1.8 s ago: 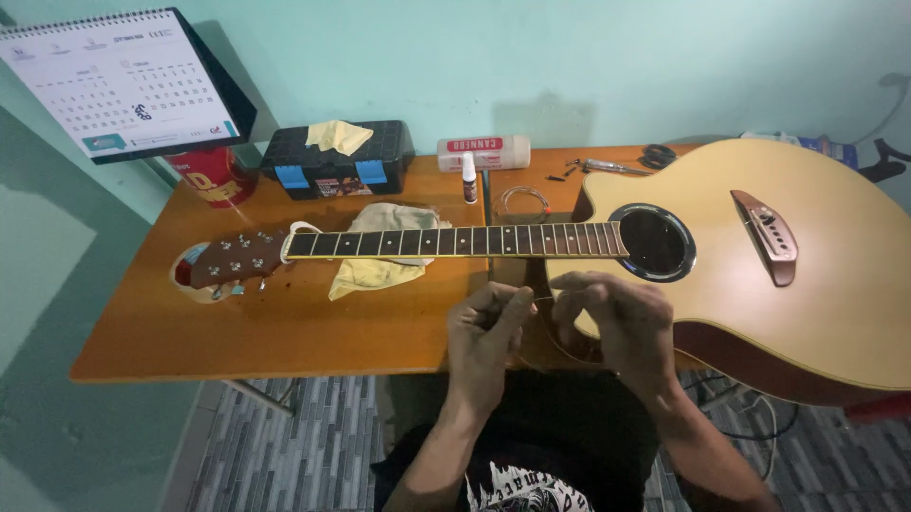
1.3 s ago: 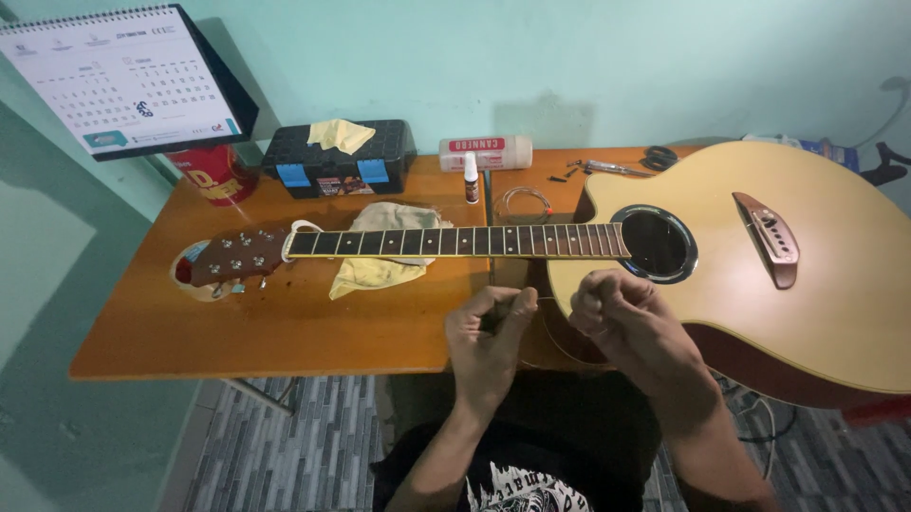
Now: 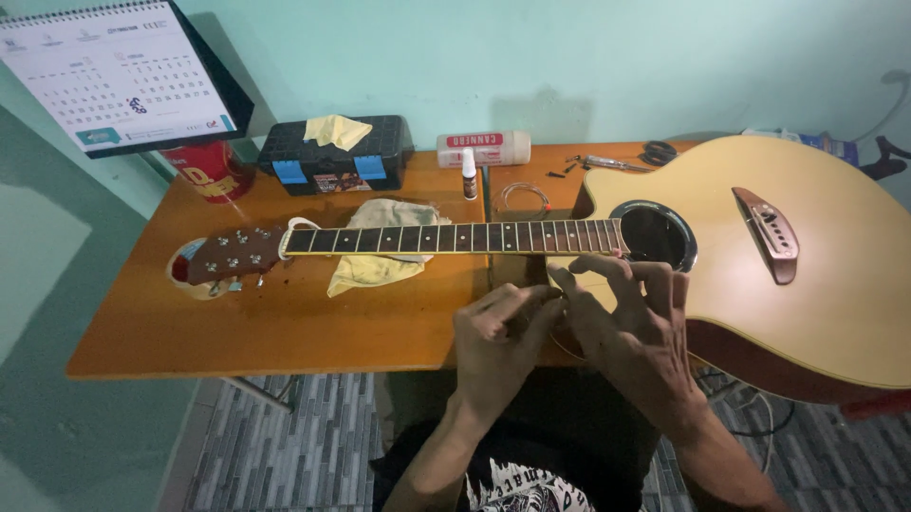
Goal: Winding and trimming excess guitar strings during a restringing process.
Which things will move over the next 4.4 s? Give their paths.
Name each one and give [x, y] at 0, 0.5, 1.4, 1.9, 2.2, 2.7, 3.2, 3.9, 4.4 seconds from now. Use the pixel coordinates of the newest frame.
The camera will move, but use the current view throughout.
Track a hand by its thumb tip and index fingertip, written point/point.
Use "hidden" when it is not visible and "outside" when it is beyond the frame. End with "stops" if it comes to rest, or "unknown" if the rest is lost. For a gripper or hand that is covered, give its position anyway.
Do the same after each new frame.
thin guitar string with pink tip: [567, 327] [569, 331] [563, 366] [569, 350] stops
left hand: [565, 300]/[560, 296] [551, 309]/[565, 308] [545, 333]/[564, 348] [573, 321]/[576, 308] [567, 319]/[572, 315] [547, 325]/[558, 337] [556, 326]/[559, 324] [565, 319]/[571, 316] [565, 325]/[570, 321]
right hand: [570, 303]/[555, 281] [584, 301]/[577, 296] [613, 299]/[603, 292] [585, 338]/[584, 319] [574, 317]/[570, 313] [567, 342]/[574, 334] [582, 337]/[570, 330] [578, 331]/[577, 318] [587, 351]/[583, 338]

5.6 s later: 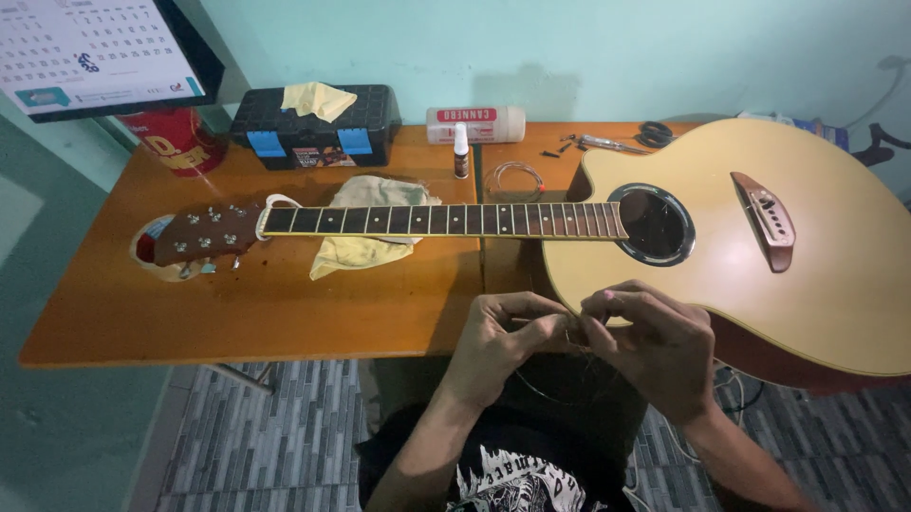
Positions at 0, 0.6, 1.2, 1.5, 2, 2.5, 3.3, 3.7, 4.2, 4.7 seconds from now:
thin guitar string with pink tip: [574, 348] [571, 349] [578, 349] [577, 349] [576, 338] [568, 335] [568, 333] [586, 336] [602, 357] [601, 353]
left hand: [579, 322]/[586, 317] [575, 314]/[582, 313] [574, 319]/[577, 319] [578, 320]/[577, 316] [569, 295]/[561, 308] [567, 296]/[568, 294] [559, 302]/[561, 300] [580, 316]/[576, 306] [571, 315]/[571, 314] [581, 322]/[586, 312]
right hand: [581, 327]/[585, 308] [576, 328]/[579, 327] [587, 328]/[578, 322] [594, 327]/[581, 326] [589, 319]/[575, 310] [567, 302]/[575, 297] [585, 322]/[581, 325] [588, 321]/[589, 319] [586, 330]/[587, 314] [579, 330]/[601, 319]

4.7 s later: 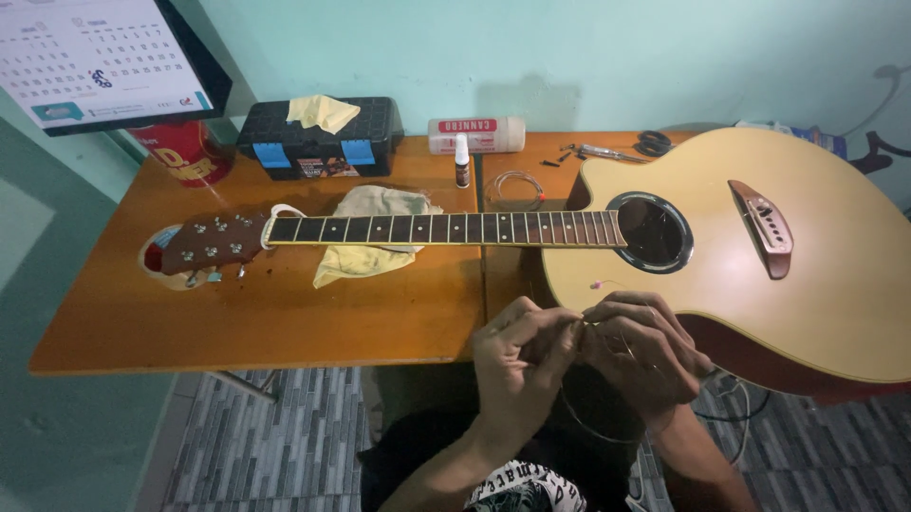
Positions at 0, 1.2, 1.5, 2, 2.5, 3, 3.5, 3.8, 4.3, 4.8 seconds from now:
thin guitar string with pink tip: [598, 358] [586, 350] [588, 349] [577, 345] stops
left hand: [578, 328]/[583, 318] [571, 330]/[578, 316] [569, 333]/[577, 317] [572, 327]/[576, 294] [563, 317]/[572, 321] [582, 322]/[580, 317] [581, 332]/[586, 319] [582, 332]/[586, 323] [585, 337]/[592, 327] [569, 331]/[574, 324]
right hand: [577, 336]/[598, 325] [607, 325]/[585, 328] [606, 333]/[587, 342] [594, 334]/[585, 331] [600, 329]/[591, 324] [595, 334]/[579, 328] [595, 339]/[582, 333] [594, 340]/[586, 336] [595, 347]/[582, 346] [599, 349]/[582, 345]

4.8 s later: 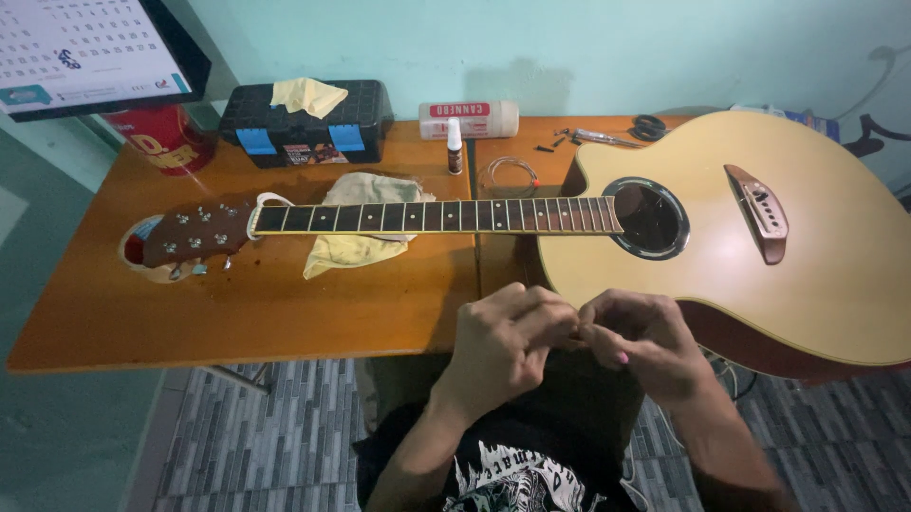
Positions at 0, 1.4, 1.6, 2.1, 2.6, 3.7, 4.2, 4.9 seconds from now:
left hand: [568, 324]/[573, 317] [560, 314]/[576, 313] [569, 309]/[579, 315] [571, 319]/[574, 316] [577, 330]/[580, 328] [577, 329]/[584, 330] [570, 318]/[573, 321] [589, 312]/[589, 310]
right hand: [598, 342]/[581, 338] [608, 300]/[606, 303] [628, 293]/[614, 284] [611, 308]/[600, 301] [588, 331]/[572, 319] [590, 336]/[586, 334] [582, 324]/[586, 317] [591, 313]/[578, 293]

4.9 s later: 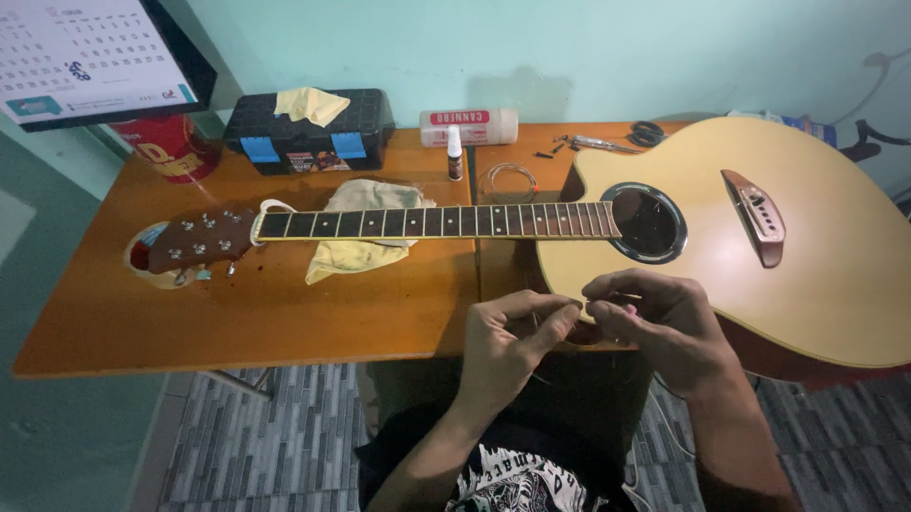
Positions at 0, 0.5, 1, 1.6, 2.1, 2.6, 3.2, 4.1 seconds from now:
thin guitar string with pink tip: [584, 334] [581, 336] [580, 319] [561, 318] [574, 325] [576, 323] [568, 331] [566, 339]
left hand: [586, 312]/[586, 310] [567, 303]/[582, 297] [545, 296]/[541, 256] [523, 289]/[525, 264] [522, 291]/[531, 271] [537, 295]/[547, 277] [538, 300]/[548, 256] [560, 323]/[571, 275]
right hand: [588, 313]/[576, 294] [585, 308]/[580, 303] [671, 294]/[666, 256] [568, 354]/[578, 349] [666, 358]/[664, 356] [647, 313]/[651, 282] [587, 335]/[612, 302] [576, 320]/[589, 289]

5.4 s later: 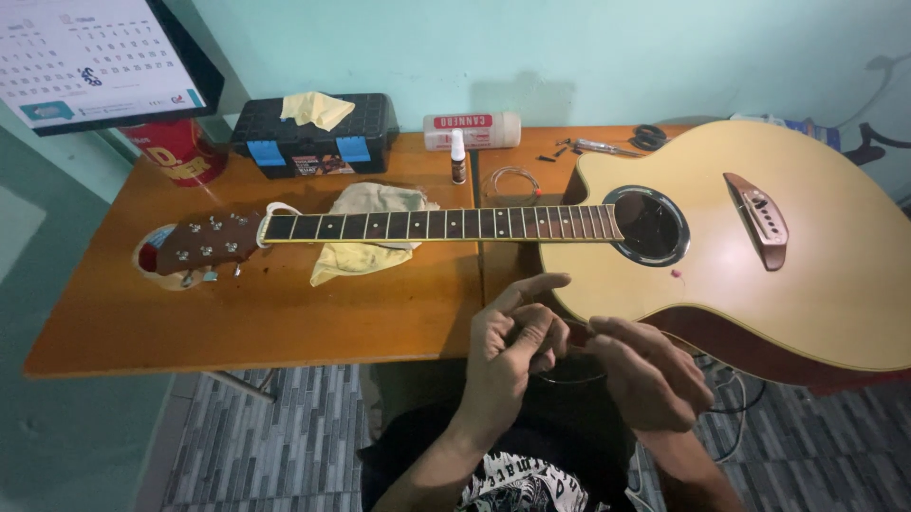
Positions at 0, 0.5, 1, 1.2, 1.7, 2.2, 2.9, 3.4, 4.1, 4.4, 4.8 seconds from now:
thin guitar string with pink tip: [578, 344] [594, 335] [602, 332] [603, 337] [603, 332] [589, 322] [600, 371] [589, 364] [585, 350] stops
left hand: [548, 315]/[566, 282] [563, 318]/[583, 289] [578, 318]/[597, 326] [573, 310]/[600, 337] [567, 321]/[587, 321] [571, 326]/[593, 329] [595, 388]/[604, 385] [581, 368]/[594, 369] [581, 346]/[583, 362] [578, 343]/[586, 357] [576, 352]/[580, 370]
right hand: [597, 348]/[600, 350] [661, 302]/[639, 307] [642, 300]/[639, 301] [641, 299]/[626, 318] [641, 327]/[629, 337] [627, 347]/[634, 288] [626, 370]/[602, 375] [591, 360]/[586, 348] [585, 340]/[588, 330] [585, 341]/[580, 326] [592, 337]/[591, 332]

